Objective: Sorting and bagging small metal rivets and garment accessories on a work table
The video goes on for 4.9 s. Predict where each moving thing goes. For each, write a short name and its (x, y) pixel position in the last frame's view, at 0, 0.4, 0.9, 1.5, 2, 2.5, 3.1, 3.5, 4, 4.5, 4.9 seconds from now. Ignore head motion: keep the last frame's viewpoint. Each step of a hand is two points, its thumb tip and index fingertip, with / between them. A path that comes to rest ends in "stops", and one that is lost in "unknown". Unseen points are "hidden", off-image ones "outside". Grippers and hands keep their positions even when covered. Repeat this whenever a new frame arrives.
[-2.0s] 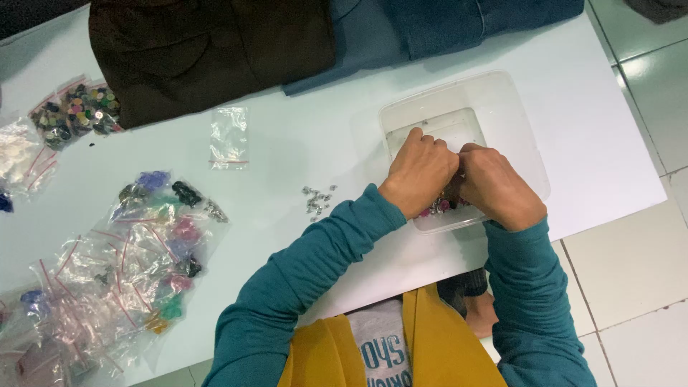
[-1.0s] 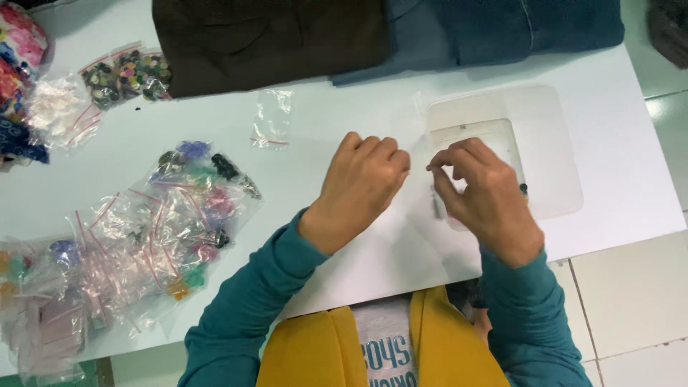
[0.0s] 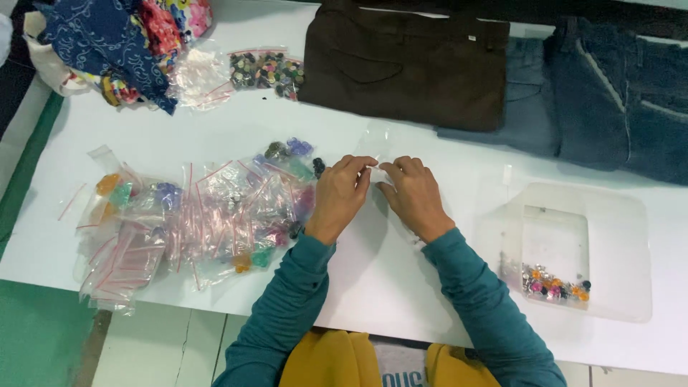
small clear zip bag with red seal: (375, 147) (379, 154) (402, 182) (402, 186) (405, 191) (406, 210) (399, 199) (404, 205) (406, 212) (398, 204) (405, 214)
left hand: (368, 171)/(376, 164) (363, 185)/(371, 159) (412, 193)/(400, 194) (413, 195)/(400, 200) (412, 202)/(401, 201) (414, 225)/(422, 186) (409, 215)/(413, 179) (415, 222)/(421, 189) (417, 226)/(425, 195) (409, 218)/(415, 186) (417, 226)/(422, 197)
right hand: (384, 184)/(384, 169) (391, 175)/(392, 173) (431, 195)/(426, 190) (407, 209)/(411, 196) (406, 209)/(408, 208) (411, 215)/(417, 219) (428, 215)/(429, 207) (429, 213)/(428, 212) (432, 209)/(430, 204) (443, 224)/(441, 219) (436, 213)/(431, 206)

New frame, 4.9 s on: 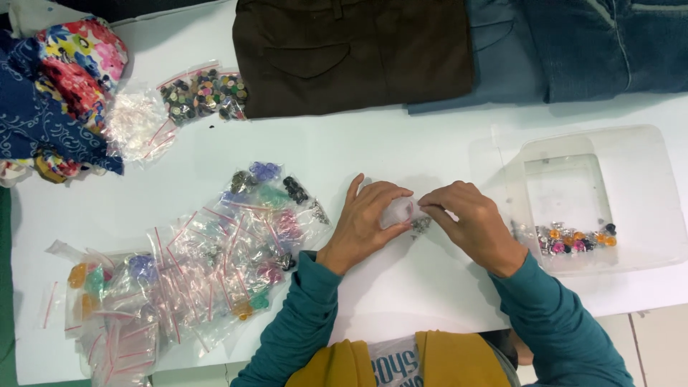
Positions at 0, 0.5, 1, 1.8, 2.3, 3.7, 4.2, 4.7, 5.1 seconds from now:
small clear zip bag with red seal: (397, 212) (381, 201) (386, 204) (391, 207) (394, 210) (396, 214) (397, 215) stops
left hand: (411, 227)/(409, 194) (395, 215)/(391, 182) (399, 220)/(397, 185) (403, 225)/(401, 190) (405, 225)/(404, 192) (406, 228)/(407, 196) stops
right hand: (428, 208)/(420, 203) (416, 208)/(414, 197) (420, 203)/(416, 197) (439, 215)/(434, 213) (432, 219)/(433, 216) (442, 206)/(437, 203) (433, 209)/(430, 204) (428, 209)/(426, 206) (415, 216)/(411, 208)

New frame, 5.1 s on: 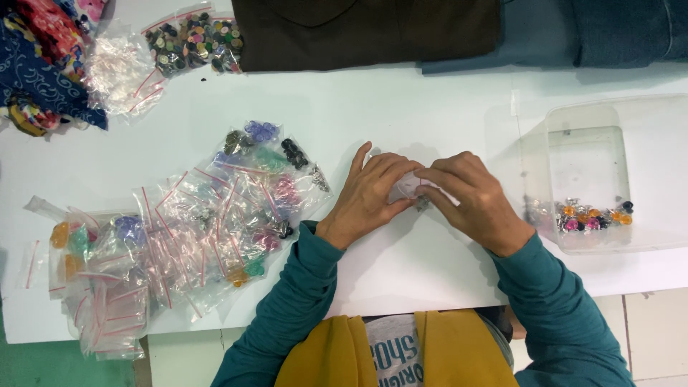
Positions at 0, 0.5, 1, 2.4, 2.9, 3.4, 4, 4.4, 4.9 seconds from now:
small clear zip bag with red seal: (405, 187) (395, 173) (400, 180) (383, 168) (406, 188) (377, 163) (400, 183) (387, 171) (376, 162)
left hand: (413, 202)/(419, 165) (414, 190)/(407, 153) (413, 195)/(413, 159) (399, 182)/(393, 144) (417, 204)/(422, 165) (393, 180)/(387, 141) (411, 200)/(412, 161) (404, 189)/(400, 147) (393, 178)/(386, 141)
right hand: (422, 185)/(418, 176) (439, 189)/(437, 184) (441, 176)/(440, 175) (426, 189)/(425, 187) (426, 184)/(421, 185) (426, 187)/(424, 180) (432, 184)/(426, 179) (425, 185)/(421, 180) (418, 192)/(415, 190)

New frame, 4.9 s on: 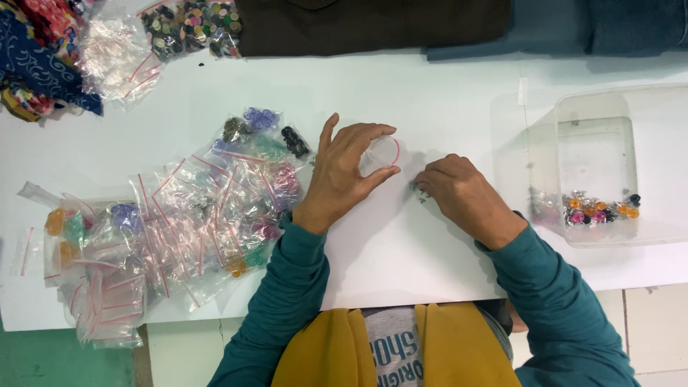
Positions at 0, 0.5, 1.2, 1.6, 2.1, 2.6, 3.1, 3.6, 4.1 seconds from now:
small clear zip bag with red seal: (381, 153) (406, 175) (370, 147) (389, 163) (390, 163) (382, 156) (409, 182) (377, 154) (400, 172)
left hand: (398, 169)/(392, 131) (415, 194)/(420, 152) (386, 162)/(379, 123) (406, 181)/(403, 139) (407, 182)/(403, 140) (399, 174)/(394, 133) (419, 197)/(426, 158) (395, 171)/(391, 131) (416, 191)/(415, 149)
right hand: (422, 184)/(420, 182) (428, 174)/(424, 173) (415, 190)/(413, 186) (425, 180)/(421, 176) (431, 178)/(427, 176) (429, 190)/(429, 190) (423, 182)/(422, 175) (421, 203)/(422, 197) (426, 185)/(425, 180)

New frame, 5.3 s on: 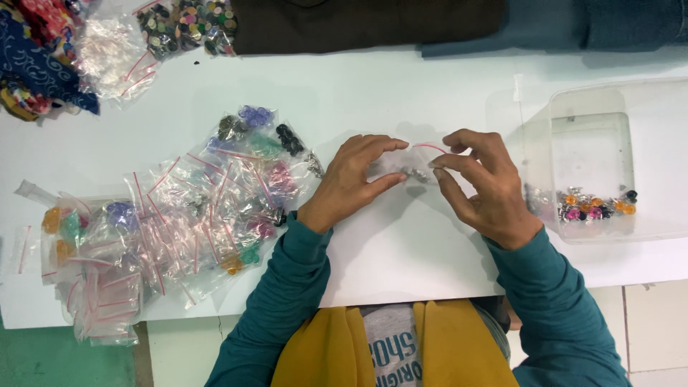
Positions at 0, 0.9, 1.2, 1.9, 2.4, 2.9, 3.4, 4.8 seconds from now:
small clear zip bag with red seal: (414, 163) (408, 174) (400, 173) (298, 181) (311, 185) stops
bunch of small silver rivets: (415, 174) (395, 189) (387, 190) (346, 177) (318, 168) stops
bunch of empty clear zip bags: hidden hidden hidden hidden hidden (133, 52) (159, 27) (420, 117)
left hand: (404, 178)/(407, 146) (394, 189)/(393, 186) (384, 197)/(380, 192) (168, 211)/(149, 192) (112, 76)/(111, 72) (105, 79)/(107, 78) (107, 38)/(103, 31) (578, 167)/(591, 157)
right hand: (441, 165)/(436, 164) (416, 192)/(408, 178) (409, 189)/(404, 181) (248, 240)/(238, 214) (151, 88)/(139, 70) (140, 76)/(143, 64) (130, 25)/(140, 19) (605, 200)/(593, 186)

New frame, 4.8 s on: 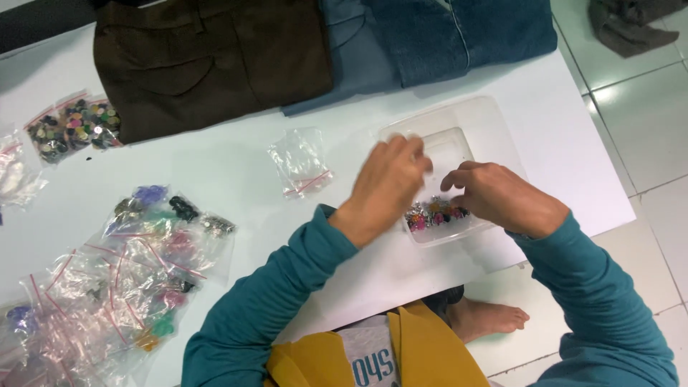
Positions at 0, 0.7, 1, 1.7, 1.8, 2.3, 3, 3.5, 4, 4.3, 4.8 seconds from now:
handful of silver metal buttons: hidden hidden hidden hidden hidden (450, 193) (442, 187) (436, 186) (431, 195) (430, 194) (427, 174)
left hand: (421, 178)/(426, 169) (407, 198)/(408, 199) (404, 184)/(407, 179) (412, 158)/(410, 155) (423, 154)/(421, 149) (433, 155)/(443, 149) (413, 174)/(424, 157) (412, 194)/(420, 172) (417, 192)/(416, 186) (422, 191)/(419, 185) (420, 163)/(415, 158)
right hand: (454, 199)/(445, 189) (452, 206)/(447, 201) (436, 202)/(429, 193) (413, 218)/(409, 204) (413, 218)/(408, 206) (445, 205)/(438, 194) (447, 191)/(428, 181) (447, 190)/(422, 174) (437, 194)/(418, 175) (433, 194)/(417, 171) (427, 169)/(413, 153)

